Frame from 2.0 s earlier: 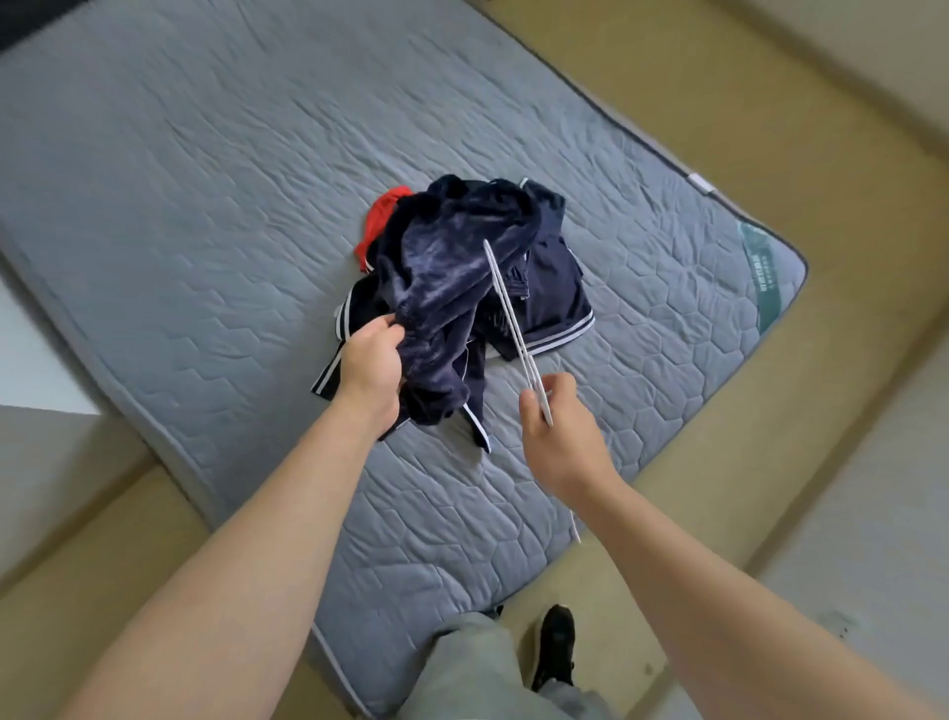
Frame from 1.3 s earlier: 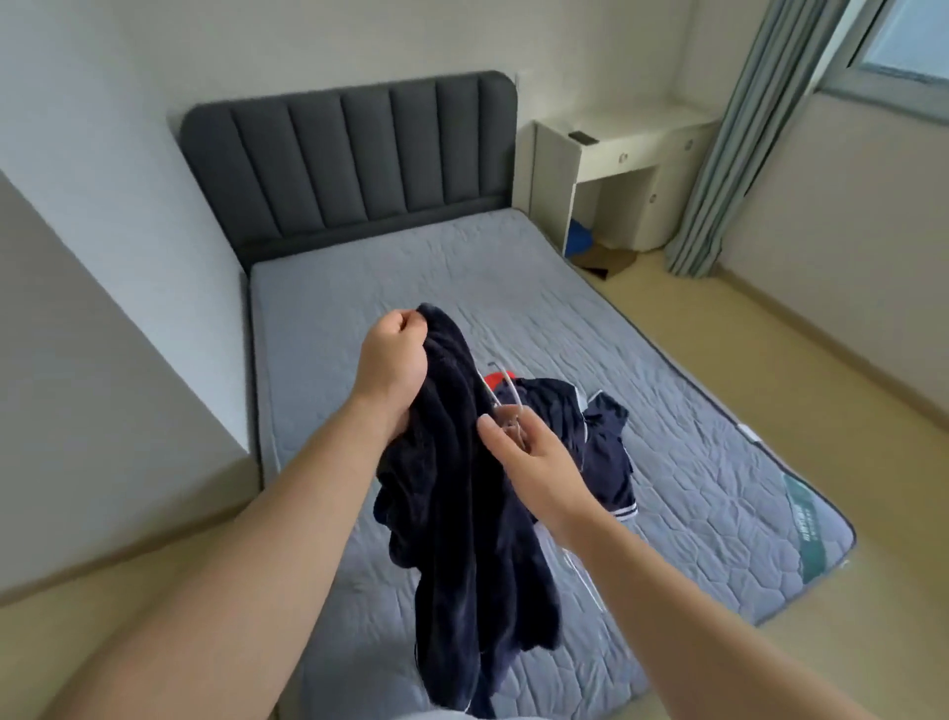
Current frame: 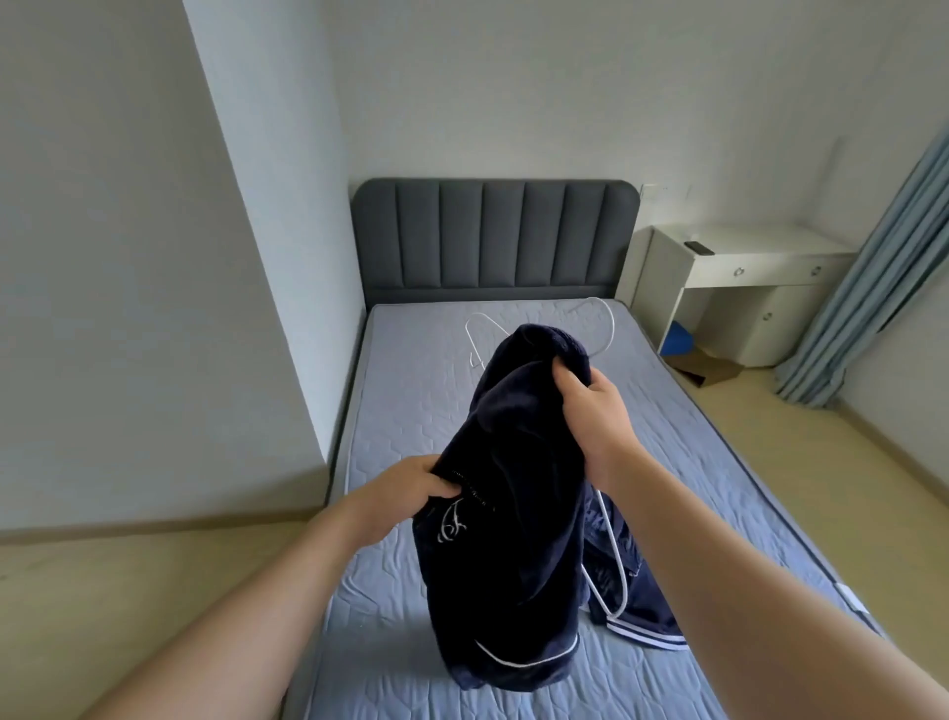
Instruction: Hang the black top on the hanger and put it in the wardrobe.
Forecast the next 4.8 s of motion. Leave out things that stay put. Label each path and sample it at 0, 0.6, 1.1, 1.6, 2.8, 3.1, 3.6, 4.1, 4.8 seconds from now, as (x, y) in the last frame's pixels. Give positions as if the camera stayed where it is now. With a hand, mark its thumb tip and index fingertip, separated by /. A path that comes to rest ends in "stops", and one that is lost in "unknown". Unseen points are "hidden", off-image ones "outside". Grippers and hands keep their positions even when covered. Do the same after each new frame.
black velvet top with white piping: (507, 505) (525, 501) (555, 487) (542, 498) (557, 492) (550, 500) (513, 530) (449, 503) (449, 556)
white wire hanger: (564, 416) (618, 413) (578, 373) (610, 404) (591, 397) (613, 391) (619, 471) (553, 400) (479, 397)
left hand: (458, 489)/(475, 483) (489, 409)/(502, 406) (529, 409)/(513, 396) (514, 387)/(490, 396) (501, 503)/(484, 525) (478, 516)/(475, 519) (416, 374)/(423, 351) (438, 395)/(443, 400) (409, 405)/(444, 388)
right hand: (554, 354)/(538, 367) (609, 349)/(594, 362) (590, 369)/(580, 357) (605, 389)/(601, 393) (583, 346)/(573, 360) (610, 330)/(598, 337) (591, 442)/(603, 436) (607, 366)/(579, 380) (520, 400)/(522, 404)

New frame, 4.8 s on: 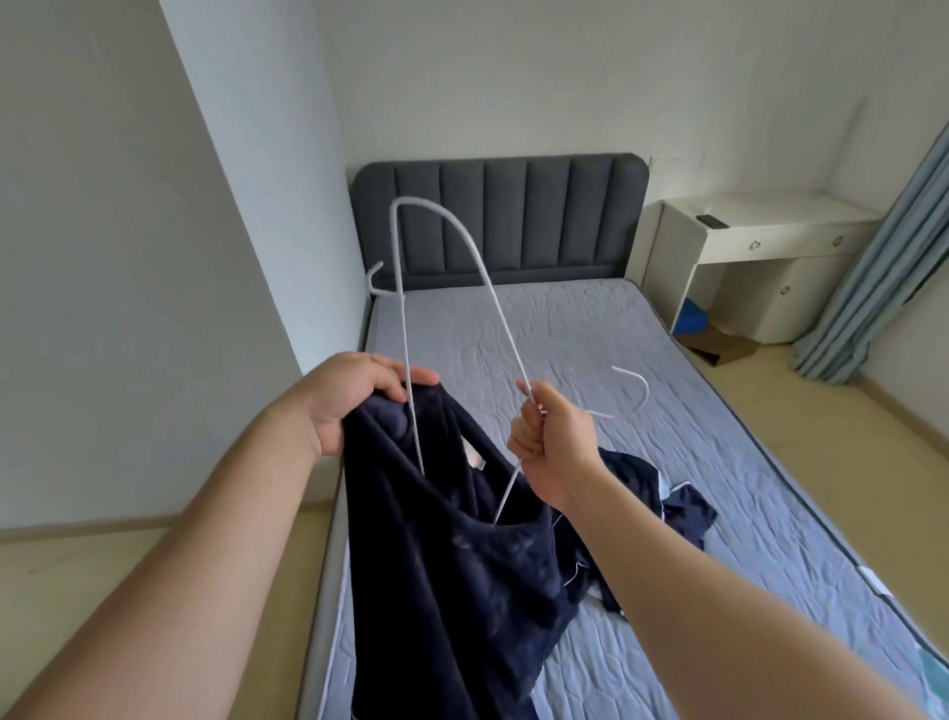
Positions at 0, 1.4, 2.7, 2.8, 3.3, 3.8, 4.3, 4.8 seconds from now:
black velvet top with white piping: (445, 564) (538, 531) (564, 539) (575, 552) (572, 586) (378, 690) outside outside
white wire hanger: (474, 393) (542, 402) (591, 369) (599, 380) (566, 402) (389, 486) outside outside
left hand: (399, 405)/(436, 386) (475, 386)/(498, 386) (477, 352)/(483, 360) (485, 360)/(489, 372) (444, 385)/(438, 406) (270, 473)/(260, 507) outside outside
right hand: (518, 396)/(520, 400) (521, 378)/(549, 394) (666, 364)/(670, 385) (672, 370)/(673, 386) (643, 392)/(642, 405) (482, 451)/(489, 467) (112, 620)/(157, 653) outside

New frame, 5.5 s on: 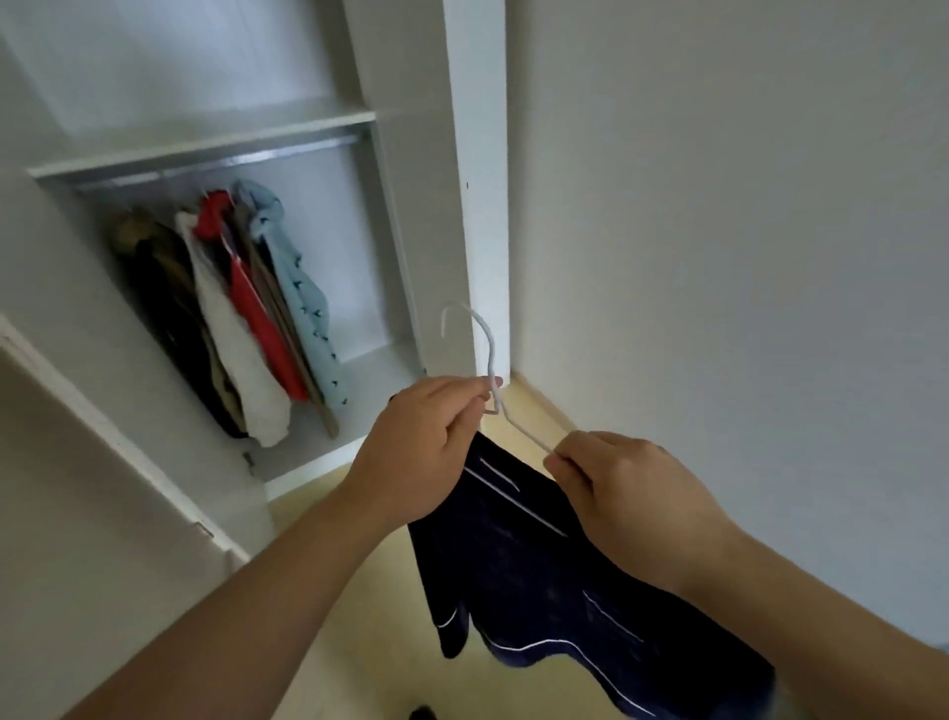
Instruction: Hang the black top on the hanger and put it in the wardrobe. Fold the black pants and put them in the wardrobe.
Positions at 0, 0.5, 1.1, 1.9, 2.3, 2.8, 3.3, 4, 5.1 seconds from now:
black velvet top with white piping: (541, 579) (400, 385) (367, 294) (319, 251) (313, 259) (318, 246) (318, 246) hidden hidden
white wire hanger: (501, 438) (366, 267) (329, 190) (290, 170) (281, 184) (280, 179) hidden hidden hidden
left hand: (476, 398)/(494, 395) (368, 246)/(378, 263) (324, 180)/(334, 192) (291, 169)/(291, 162) (287, 185)/(283, 185) (304, 193)/(305, 199) (379, 236)/(381, 233) (385, 383)/(378, 383) unknown
right hand: (551, 455)/(570, 480) (376, 282)/(389, 294) (346, 218)/(358, 231) (307, 190)/(306, 189) (295, 195)/(298, 202) (327, 200)/(326, 208) (389, 238)/(387, 245) (375, 412)/(383, 415) unknown

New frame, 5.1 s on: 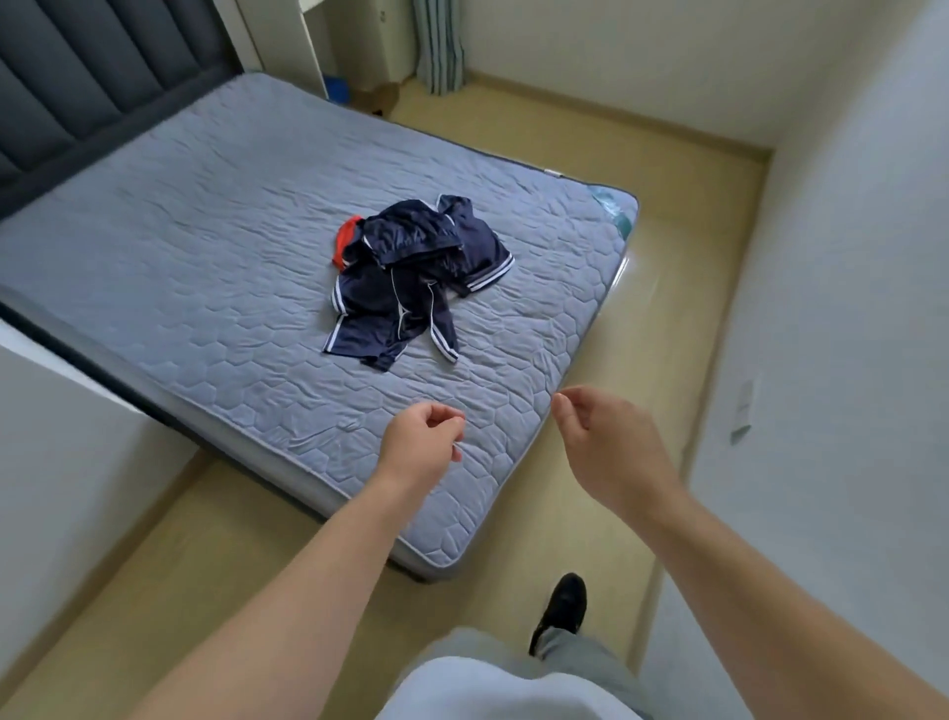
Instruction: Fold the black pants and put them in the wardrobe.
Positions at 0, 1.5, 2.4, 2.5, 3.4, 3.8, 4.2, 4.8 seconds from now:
black pants with white side stripes: (452, 275) (458, 273) (472, 197) (470, 193) (461, 187) (447, 142) (441, 134) (477, 143)
left hand: (454, 416)/(461, 420) (464, 323)/(460, 318) (474, 130)/(490, 104) (476, 93)/(490, 66) (437, 106)/(421, 84) (452, 42)/(455, 63) outside outside
right hand: (557, 394)/(548, 405) (490, 269)/(489, 271) (508, 168)/(501, 167) (508, 162)/(502, 153) (485, 9)/(487, 21) outside (498, 23)/(478, 21) outside

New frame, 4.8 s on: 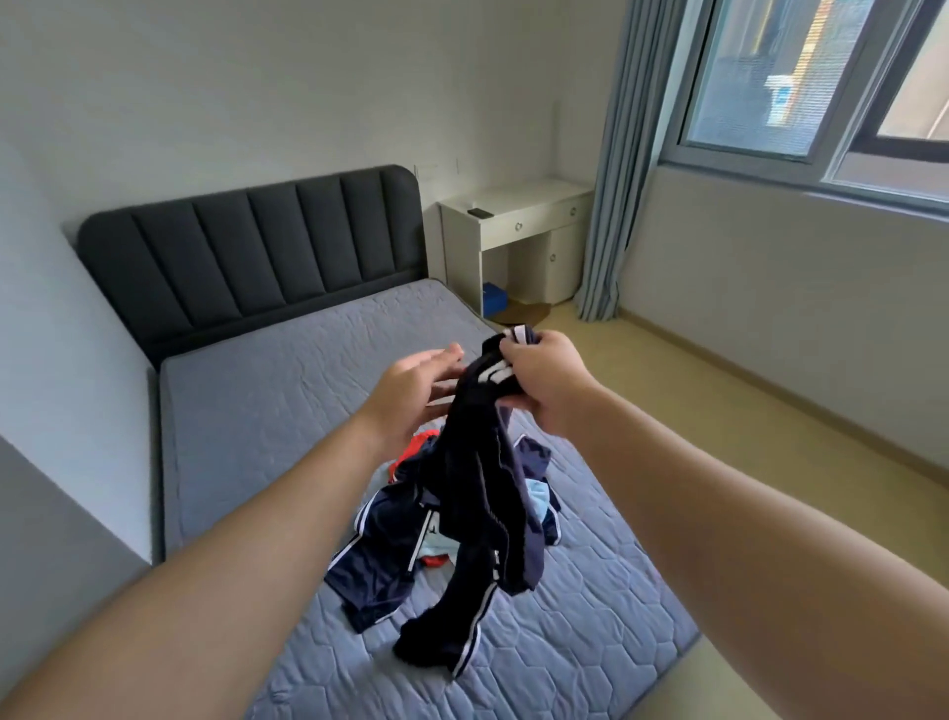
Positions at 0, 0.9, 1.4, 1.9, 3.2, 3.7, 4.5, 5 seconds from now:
black pants with white side stripes: (482, 482) (495, 498) (515, 434) (587, 403) (621, 490) (625, 485) (658, 504) (640, 491)
left hand: (459, 349)/(471, 363) (486, 308)/(476, 319) (487, 211)/(473, 241) (496, 173)/(449, 172) (559, 320)/(573, 314) (564, 331)/(614, 321) (630, 397)/(642, 374) (632, 354)/(621, 328)
right hand: (500, 346)/(497, 346) (466, 460)/(512, 418) (598, 379)/(593, 315) (694, 191)/(670, 182) (719, 372)/(766, 371) (718, 355)/(729, 358) (700, 360)/(696, 347) (681, 384)/(703, 382)

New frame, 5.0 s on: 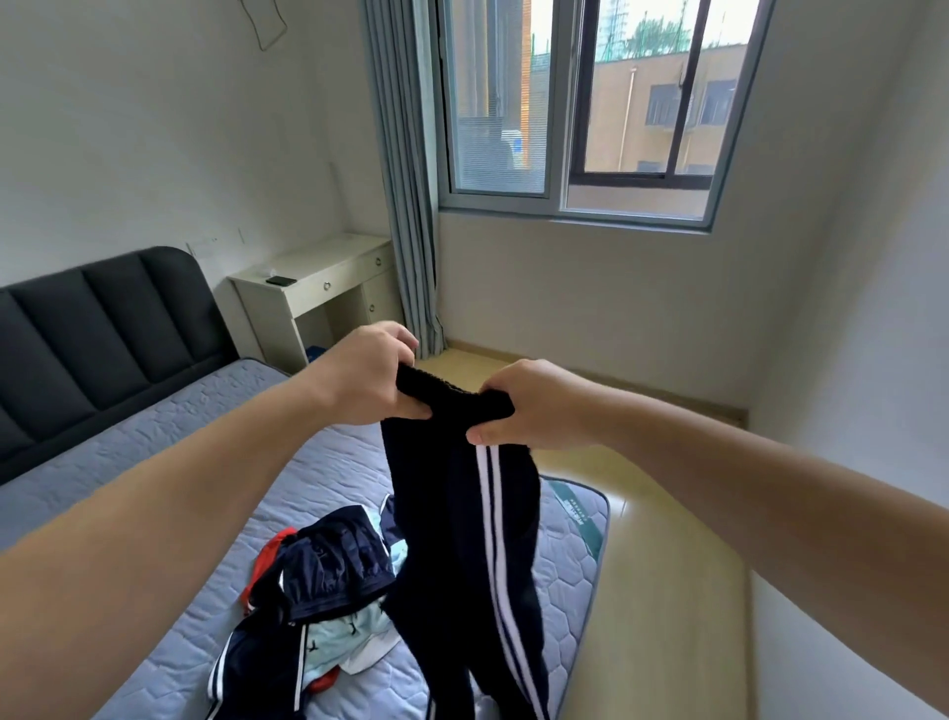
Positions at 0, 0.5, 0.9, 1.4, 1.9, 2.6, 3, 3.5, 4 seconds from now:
black pants with white side stripes: (467, 542) (442, 525) (450, 537) (495, 528) (440, 490) (516, 413) (566, 323) (495, 456) (457, 651)
left hand: (428, 415)/(412, 394) (408, 405)/(400, 403) (403, 401)/(414, 384) (432, 362)/(416, 345) (433, 366)/(446, 341) (520, 305)/(525, 293) (542, 247)/(542, 234) (445, 447)/(455, 453) outside
right hand: (470, 434)/(488, 424) (485, 424)/(476, 400) (477, 418)/(487, 406) (475, 379)/(485, 358) (481, 385)/(495, 363) (557, 307)/(560, 299) (590, 253)/(576, 240) (500, 470)/(489, 432) outside

